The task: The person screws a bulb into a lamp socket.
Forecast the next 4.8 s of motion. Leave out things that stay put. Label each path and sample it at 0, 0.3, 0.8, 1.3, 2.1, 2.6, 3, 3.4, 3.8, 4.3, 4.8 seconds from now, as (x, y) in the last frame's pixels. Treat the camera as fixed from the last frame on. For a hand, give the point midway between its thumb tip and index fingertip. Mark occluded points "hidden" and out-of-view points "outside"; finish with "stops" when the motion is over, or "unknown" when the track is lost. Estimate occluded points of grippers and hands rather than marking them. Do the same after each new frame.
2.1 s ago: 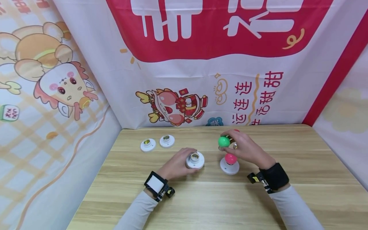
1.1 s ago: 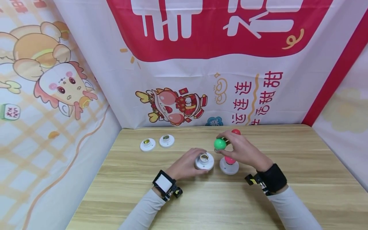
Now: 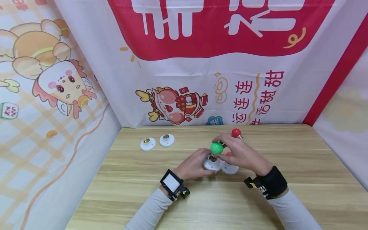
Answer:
right hand: (212, 151) (210, 153) (208, 155) (209, 154) (211, 154) (209, 155) (208, 157) stops

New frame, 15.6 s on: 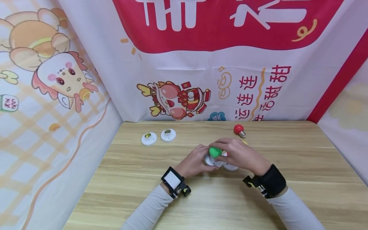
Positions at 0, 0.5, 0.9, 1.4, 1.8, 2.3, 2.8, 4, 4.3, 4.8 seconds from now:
left hand: (215, 157) (212, 155) (210, 158) (211, 159) (210, 159) (203, 155) (180, 141) (167, 135) stops
right hand: (209, 154) (209, 151) (210, 153) (210, 154) (209, 154) (216, 149) (233, 141) (237, 146) stops

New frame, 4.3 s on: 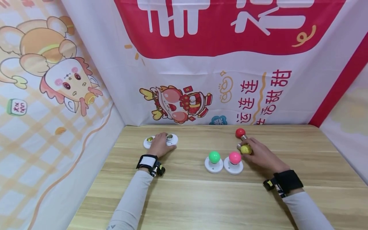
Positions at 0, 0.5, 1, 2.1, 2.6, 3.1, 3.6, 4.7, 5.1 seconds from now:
yellow bulb: (246, 149) (246, 149) (247, 146) (243, 144) (240, 143) (236, 141) (233, 141) (220, 142) (220, 143)
white lamp socket: (171, 139) (171, 139) (173, 141) (187, 146) (193, 147) (200, 148) (207, 150) (216, 155) (216, 156)
left hand: (169, 140) (169, 140) (172, 141) (185, 146) (191, 148) (198, 149) (205, 151) (216, 153) (216, 153)
right hand: (238, 150) (239, 149) (240, 145) (238, 143) (234, 144) (230, 142) (228, 141) (215, 143) (216, 144)

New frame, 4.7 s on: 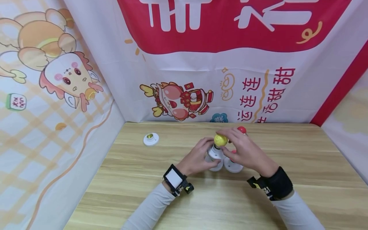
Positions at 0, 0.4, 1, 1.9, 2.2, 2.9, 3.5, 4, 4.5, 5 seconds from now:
right hand: (215, 141) (216, 142) (216, 142) (217, 144) (217, 143) (218, 145) (219, 144) (219, 147) (219, 144) (220, 147)

